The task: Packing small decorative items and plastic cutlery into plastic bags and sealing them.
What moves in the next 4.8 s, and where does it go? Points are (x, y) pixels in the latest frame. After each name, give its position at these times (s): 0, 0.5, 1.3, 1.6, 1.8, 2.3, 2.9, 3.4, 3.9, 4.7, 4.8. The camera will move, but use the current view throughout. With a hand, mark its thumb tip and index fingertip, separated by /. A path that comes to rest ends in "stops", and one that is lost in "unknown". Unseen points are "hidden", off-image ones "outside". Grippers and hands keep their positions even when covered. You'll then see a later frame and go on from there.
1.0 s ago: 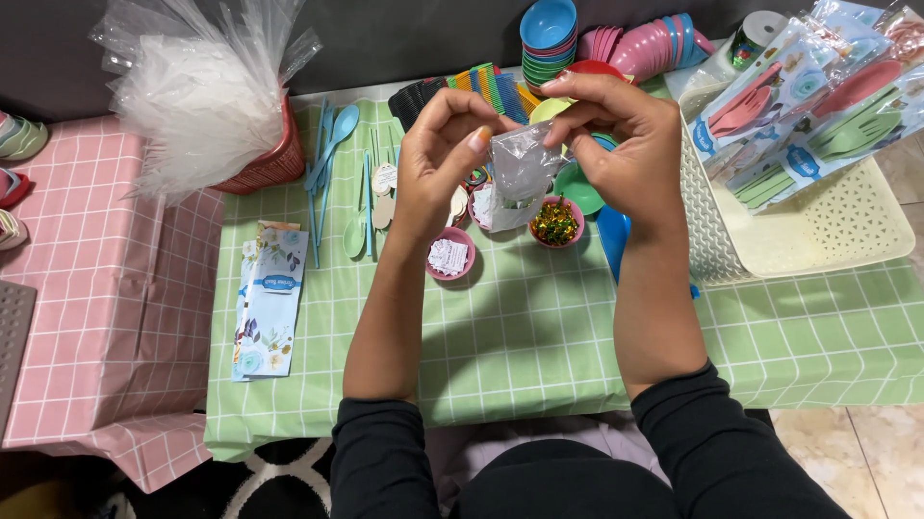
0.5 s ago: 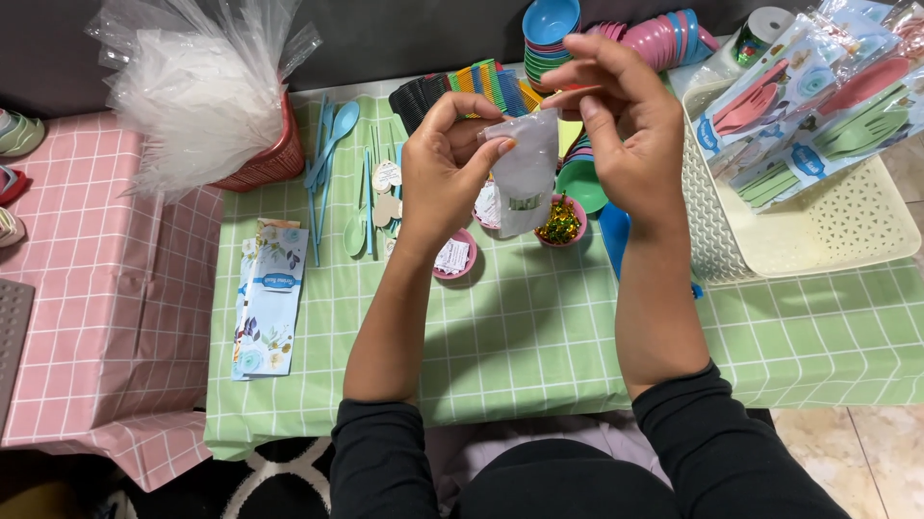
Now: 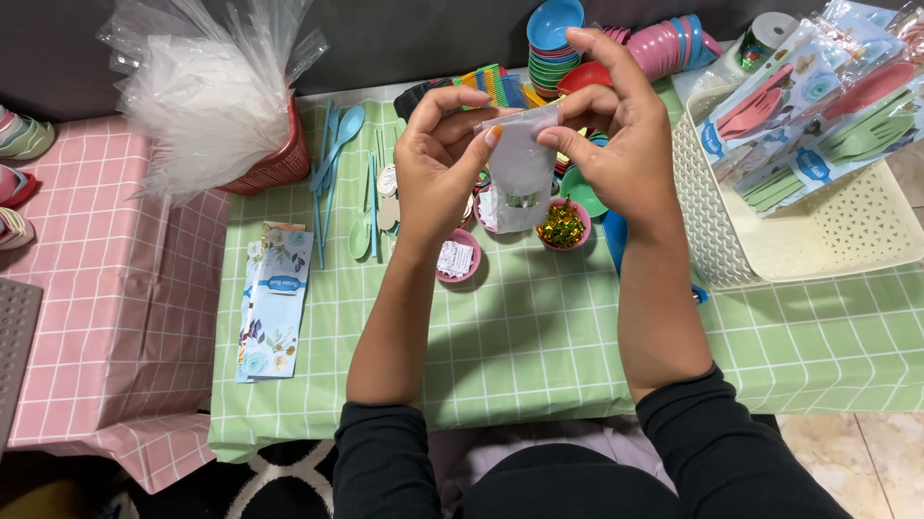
clear bag of green cutlery with floral card: (520, 170) (525, 168) (515, 167) (510, 179) (510, 181) (512, 179) (503, 176) (512, 187) (503, 164) (516, 143) (516, 138)
left hand: (499, 128)/(483, 105) (526, 146)/(545, 128) (502, 132)/(523, 119) (513, 142)/(528, 133) (525, 145)/(527, 135) (525, 146)/(527, 147) (502, 134)/(504, 131) (507, 129)/(522, 124) (489, 119)/(499, 95) (493, 125)/(512, 105) (492, 121)/(506, 96)
right hand: (535, 134)/(572, 34) (543, 120)/(587, 31) (533, 165)/(532, 151) (523, 168)/(522, 167) (529, 153)/(517, 158) (535, 160)/(526, 172) (563, 174)/(566, 172) (548, 132)/(539, 125) (561, 117)/(581, 106) (527, 142)/(576, 31) (524, 140)/(577, 29)

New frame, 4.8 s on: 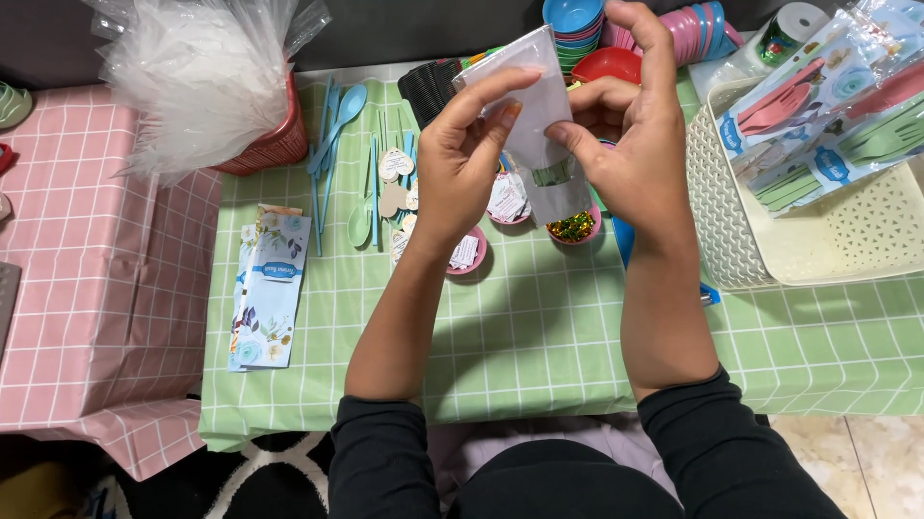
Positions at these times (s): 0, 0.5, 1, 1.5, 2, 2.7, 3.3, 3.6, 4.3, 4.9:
clear bag of green cutlery with floral card: (537, 127) (529, 117) (533, 115) (529, 113) (531, 108) (517, 114) (500, 97) (522, 112) (514, 156) (888, 148)
left hand: (513, 108)/(530, 80) (510, 114)/(530, 73) (512, 130)/(543, 75) (510, 128)/(545, 76) (515, 129)/(554, 84) (488, 126)/(511, 63) (499, 110)/(463, 35) (501, 112)/(413, 15) (476, 94)/(467, 77) (451, 105)/(452, 100)
right hand: (545, 129)/(612, 9) (549, 136)/(551, 148) (541, 125)/(549, 139) (541, 119)/(545, 131) (538, 106)/(553, 137) (524, 131)/(553, 142) (497, 148)/(495, 79) (546, 118)/(534, 68) (524, 145)/(533, 99) outside

